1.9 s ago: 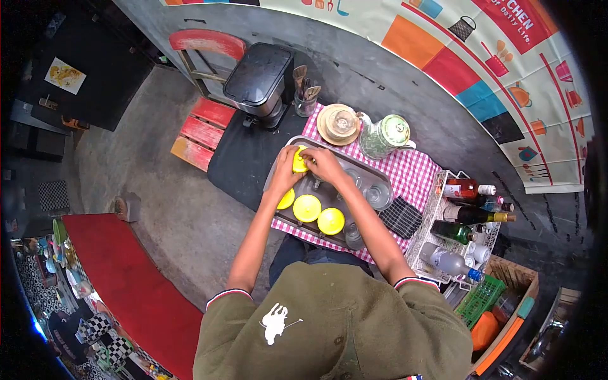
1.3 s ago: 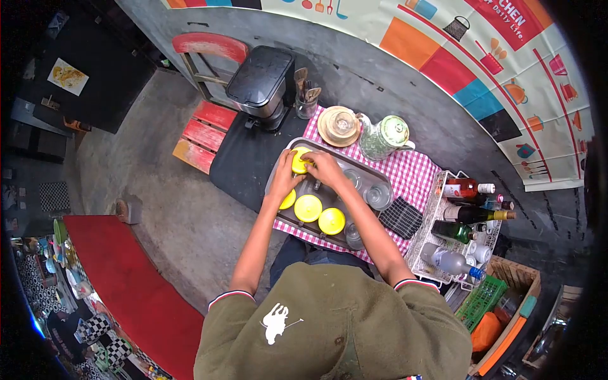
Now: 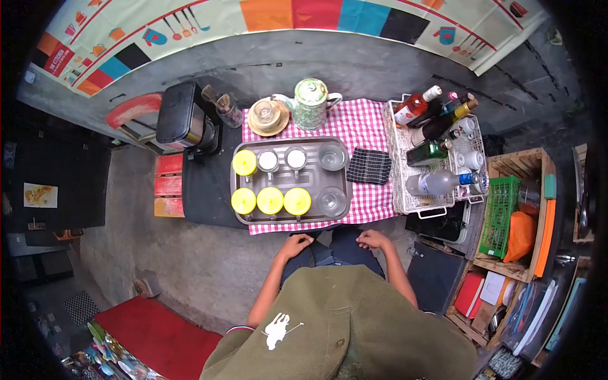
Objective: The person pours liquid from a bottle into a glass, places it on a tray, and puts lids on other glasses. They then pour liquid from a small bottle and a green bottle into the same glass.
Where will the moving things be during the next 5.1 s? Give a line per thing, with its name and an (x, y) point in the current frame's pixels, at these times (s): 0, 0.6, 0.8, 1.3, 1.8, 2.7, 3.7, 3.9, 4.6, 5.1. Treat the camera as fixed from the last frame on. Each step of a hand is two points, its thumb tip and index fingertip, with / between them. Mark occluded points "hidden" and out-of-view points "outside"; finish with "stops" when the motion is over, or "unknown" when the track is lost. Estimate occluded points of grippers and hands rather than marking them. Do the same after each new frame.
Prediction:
frosted bottle with blue neck: (437, 182) (437, 182) (437, 182) (437, 182) (437, 182) (437, 182) (451, 190) (444, 189) stops
cork stopper: hidden hidden hidden hidden (424, 200) (422, 196) (489, 180) (486, 178) (478, 177) (476, 173)
left hand: (312, 241)/(312, 239) (333, 247)/(326, 243) (346, 243)/(341, 238) (416, 224)/(415, 219) (433, 210)/(426, 200) (432, 205)/(427, 199) (470, 186)/(469, 162) (461, 184)/(462, 169) (457, 181)/(461, 160) (457, 183)/(461, 155)
right hand: (355, 239)/(357, 243) (375, 240)/(374, 242) (387, 242)/(385, 242) (435, 232)/(432, 228) (426, 199)/(427, 196) (425, 199)/(426, 192) (489, 186)/(491, 170) (485, 184)/(489, 172) (480, 180)/(480, 164) (478, 177)/(475, 164)

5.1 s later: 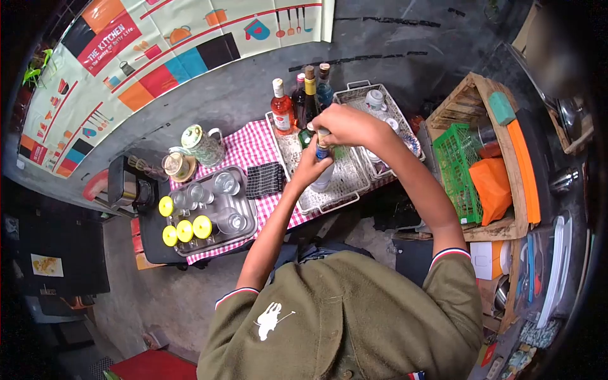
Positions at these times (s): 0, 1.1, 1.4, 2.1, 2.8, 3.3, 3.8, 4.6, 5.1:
left hand: (330, 160)/(322, 129) (331, 155)/(326, 138) (332, 158)/(328, 140) (333, 154)/(329, 135) (333, 155)/(326, 132) (332, 155)/(327, 139) (329, 151)/(324, 138) (335, 157)/(329, 138) (334, 157)/(331, 141)
right hand: (326, 141)/(318, 130) (319, 139)/(327, 132) (314, 139)/(318, 132) (313, 131)/(319, 127) (313, 130)/(325, 129) (311, 136)/(311, 129) (308, 133)/(313, 125) (318, 140)/(319, 129) (320, 145)/(321, 132)

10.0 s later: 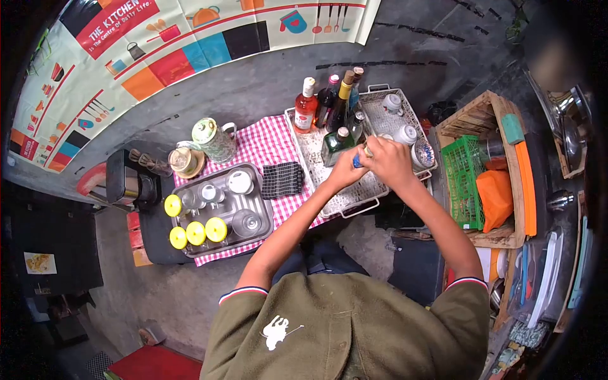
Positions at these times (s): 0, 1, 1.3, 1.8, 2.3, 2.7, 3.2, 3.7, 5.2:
frosted bottle with blue neck: (351, 175) (359, 167) (354, 169) (355, 167) (355, 166) (358, 166) (360, 166) (354, 168) (348, 175)
right hand: (358, 153)/(373, 151) (366, 146)/(371, 138) (361, 141)/(369, 138) (375, 156)/(380, 142) (368, 157)/(378, 144) (363, 149)/(380, 150) (376, 156)/(387, 143) (360, 147)/(374, 149) (366, 159)/(369, 144)

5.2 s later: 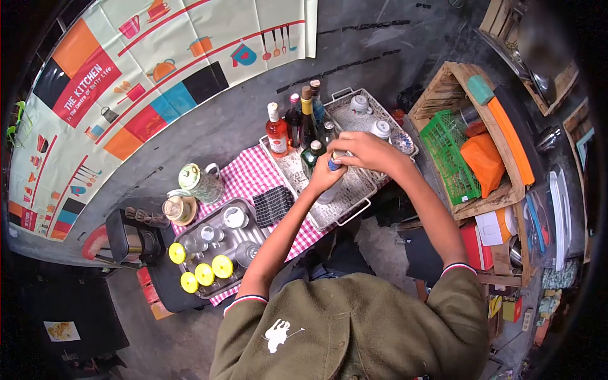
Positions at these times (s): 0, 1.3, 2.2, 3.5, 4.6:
frosted bottle with blue neck: (330, 184) (331, 188) (327, 181) (274, 130) (285, 136)
cork stopper: (337, 155) (334, 157) (286, 109) stops
left hand: (346, 168)/(344, 160) (343, 174)/(334, 151) (338, 192)/(318, 168) (289, 145)/(271, 123) (296, 150)/(280, 128)
right hand: (338, 164)/(337, 150) (333, 172)/(335, 152) (315, 175)/(317, 170) (267, 121)/(263, 109) (280, 130)/(277, 122)

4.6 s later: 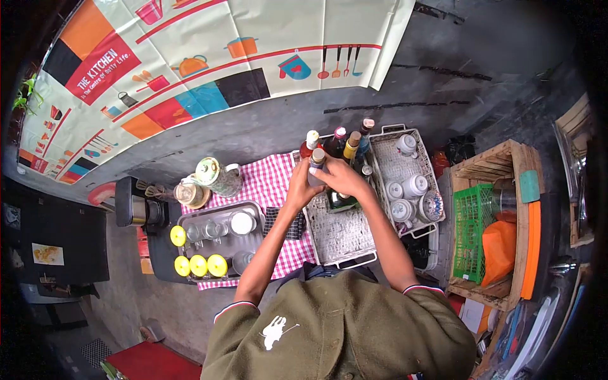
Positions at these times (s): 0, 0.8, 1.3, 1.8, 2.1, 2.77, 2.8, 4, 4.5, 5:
left hand: (323, 187)/(314, 158) (322, 193)/(313, 160) (325, 189)/(315, 158) (323, 190)/(311, 160) (325, 190)/(314, 158) (329, 189)/(307, 160) (329, 189)/(307, 161) (290, 249)/(282, 234) (283, 235)/(285, 221) (281, 239)/(285, 230)
right hand: (313, 171)/(313, 156) (330, 185)/(330, 165) (332, 188)/(333, 162) (329, 191)/(331, 163) (331, 192)/(333, 162) (342, 195)/(343, 180) (343, 196)/(345, 181) (300, 252)/(296, 243) (291, 231)/(290, 223) (291, 232)/(288, 228)

